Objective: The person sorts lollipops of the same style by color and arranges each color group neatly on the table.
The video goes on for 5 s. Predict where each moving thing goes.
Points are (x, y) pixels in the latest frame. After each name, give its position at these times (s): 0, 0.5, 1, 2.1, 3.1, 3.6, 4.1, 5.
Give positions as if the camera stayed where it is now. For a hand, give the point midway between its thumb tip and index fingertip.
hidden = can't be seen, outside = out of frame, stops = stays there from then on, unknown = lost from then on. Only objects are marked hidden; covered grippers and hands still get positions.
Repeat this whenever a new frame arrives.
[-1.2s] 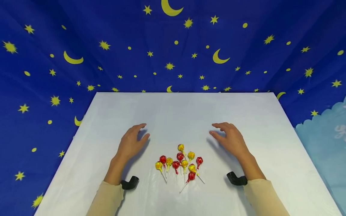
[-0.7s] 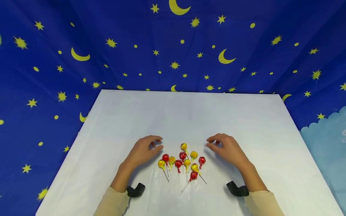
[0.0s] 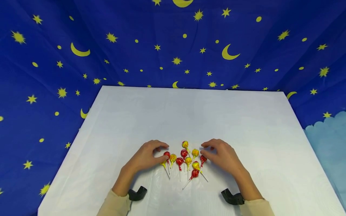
red lollipop: (167, 155) (166, 156) (166, 156) (168, 152) (171, 140) (175, 132) (178, 126) (182, 114)
left hand: (166, 154) (167, 156) (168, 157) (167, 152) (170, 141) (174, 132) (179, 126) (181, 114)
right hand: (200, 150) (192, 154) stops

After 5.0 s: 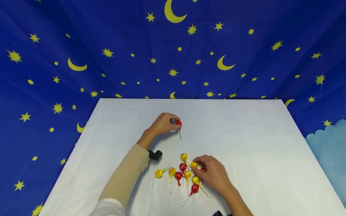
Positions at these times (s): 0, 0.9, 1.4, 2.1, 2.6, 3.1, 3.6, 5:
red lollipop: (179, 124) (181, 113) (184, 111) stops
left hand: (179, 125) (181, 114) (183, 111) (184, 109) (185, 109) (182, 113) (177, 121) (163, 146)

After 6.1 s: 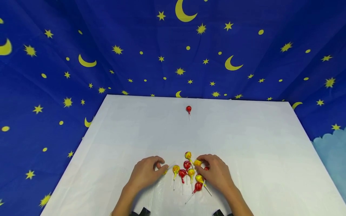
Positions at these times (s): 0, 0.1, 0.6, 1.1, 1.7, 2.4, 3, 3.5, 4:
yellow lollipop: (197, 163) (198, 163) (197, 163) (197, 163) (199, 161) (198, 148) (197, 136) (190, 128) (188, 123)
left hand: (165, 165) (164, 165) (165, 170) stops
right hand: (195, 164) (196, 164) (195, 164) (195, 164) (198, 162) (197, 148) (195, 137) (189, 129) (187, 124)

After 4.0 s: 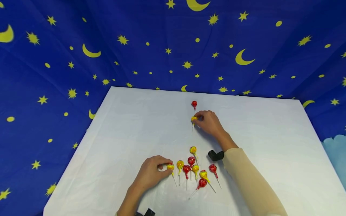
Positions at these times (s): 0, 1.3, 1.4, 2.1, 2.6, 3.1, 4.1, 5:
right hand: (193, 120) (194, 117) (193, 117) (196, 117) (199, 124) (200, 137) (209, 168) (210, 169)

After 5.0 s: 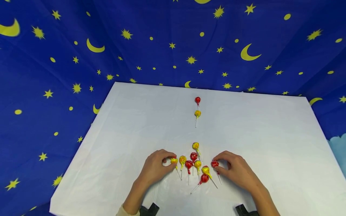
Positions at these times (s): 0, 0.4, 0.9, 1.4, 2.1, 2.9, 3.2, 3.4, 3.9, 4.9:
yellow lollipop: (174, 161) (174, 161) (174, 158) (177, 146) (183, 132) (187, 120) (188, 118) (189, 117) (192, 112) (193, 112)
left hand: (175, 162) (175, 162) (175, 158) (178, 147) (182, 132) (187, 121) (189, 118) (189, 117) (191, 113) (193, 112)

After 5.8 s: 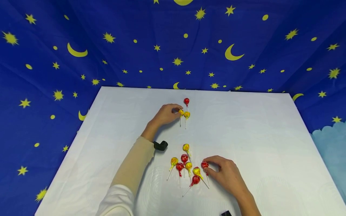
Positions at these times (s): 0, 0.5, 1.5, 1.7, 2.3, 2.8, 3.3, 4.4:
left hand: (181, 111) (176, 111) (169, 125) (169, 129) (169, 141) (173, 156) (175, 165) (174, 163)

